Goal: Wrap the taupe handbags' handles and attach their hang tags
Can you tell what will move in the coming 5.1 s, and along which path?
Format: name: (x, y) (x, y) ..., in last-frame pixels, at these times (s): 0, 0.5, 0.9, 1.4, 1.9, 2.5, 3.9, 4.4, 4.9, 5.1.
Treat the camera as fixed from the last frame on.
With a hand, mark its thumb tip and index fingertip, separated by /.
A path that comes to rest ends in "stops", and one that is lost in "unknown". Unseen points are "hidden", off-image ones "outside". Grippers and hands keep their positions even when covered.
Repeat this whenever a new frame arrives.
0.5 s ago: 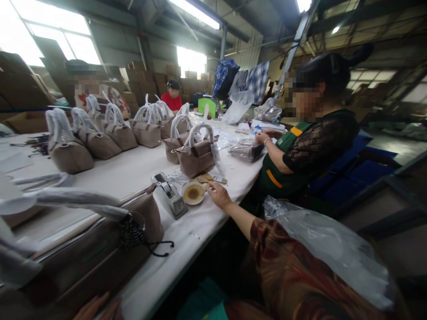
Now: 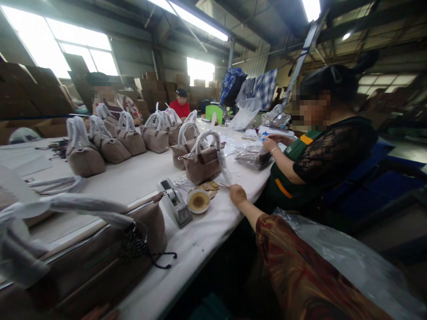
brown cardboard hang tag: (212, 198) (210, 204) (148, 296) outside outside (112, 293) outside outside outside outside
right hand: (232, 190)/(229, 191) (213, 210)/(212, 211) (159, 297)/(161, 304) (149, 313)/(150, 307) outside (58, 264)/(37, 274) unknown

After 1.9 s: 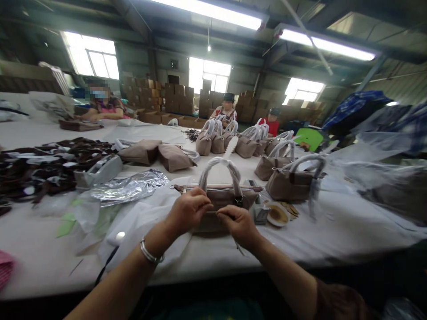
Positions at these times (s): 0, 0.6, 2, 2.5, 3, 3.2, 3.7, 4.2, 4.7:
brown cardboard hang tag: (239, 246) (229, 222) (210, 217) (212, 218) (214, 219) (211, 215) (209, 214) (205, 215) hidden
left hand: (210, 204)/(212, 206) (203, 191)/(208, 192) (205, 211)/(202, 213) unknown
right hand: (218, 214)/(216, 217) (211, 190)/(203, 188) unknown

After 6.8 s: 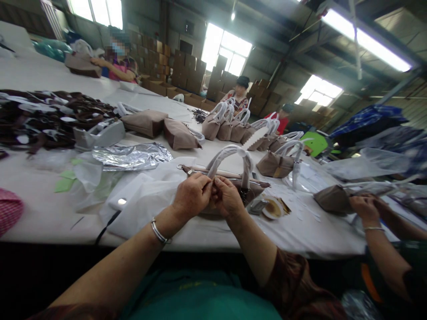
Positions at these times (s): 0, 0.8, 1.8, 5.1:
taupe handbag with corded charm: (223, 189) (223, 189) (231, 190) (244, 189)
brown cardboard hang tag: (213, 204) (212, 202) (200, 194) (200, 194)
left hand: (210, 183)/(210, 189) (203, 184)/(206, 179) (256, 205)/(247, 203) (246, 205)/(247, 206)
right hand: (215, 180)/(215, 181) (227, 197)/(227, 188) (247, 209)/(245, 214) (314, 257)/(307, 256)

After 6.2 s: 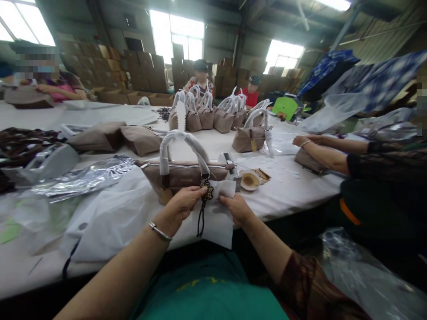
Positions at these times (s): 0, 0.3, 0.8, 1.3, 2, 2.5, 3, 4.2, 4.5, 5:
white tissue paper sheet: (218, 213) (220, 222) (213, 213) (204, 212) (202, 206) (200, 208) (199, 208) (201, 208) (196, 212) (199, 213)
left hand: (212, 188)/(208, 191) (208, 187)/(205, 191) (207, 188)/(204, 191) (193, 181)/(195, 180) (188, 175)/(184, 167) (192, 180)/(192, 187) (197, 189)/(192, 188) (197, 189)/(193, 189) (192, 184)/(190, 187) (197, 185)/(193, 187)
right hand: (217, 196)/(215, 193) (220, 204)/(218, 201) (212, 197)/(209, 195) (209, 196)/(206, 194) (209, 189)/(206, 191) (206, 190)/(204, 191) (205, 188)/(202, 190) (200, 189)/(202, 187) stops

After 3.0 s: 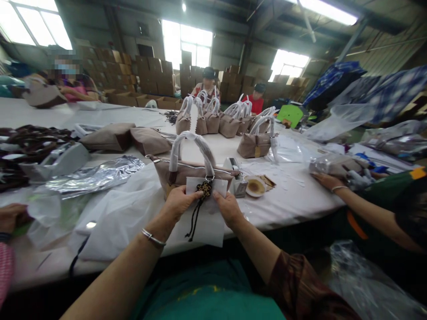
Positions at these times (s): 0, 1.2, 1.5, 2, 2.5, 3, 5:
white tissue paper sheet: (206, 212) (208, 211) (203, 215) (206, 217) (208, 216) (208, 220) (204, 213)
left hand: (205, 192)/(199, 191) (205, 192)/(201, 192) (200, 187)/(198, 189) (206, 188)/(201, 190) (209, 190)/(208, 198) (208, 192)/(210, 200) (209, 190)/(209, 194)

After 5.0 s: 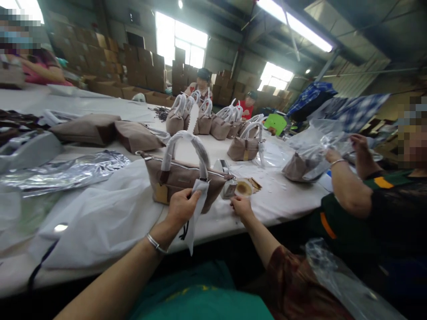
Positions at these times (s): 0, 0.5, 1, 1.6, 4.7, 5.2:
white tissue paper sheet: (195, 213) (193, 210) (196, 201) (197, 201) hidden hidden
left hand: (201, 190)/(200, 194) (198, 192)/(198, 196) (201, 191)/(197, 195) (200, 191)/(197, 196) (63, 186)/(44, 164) outside

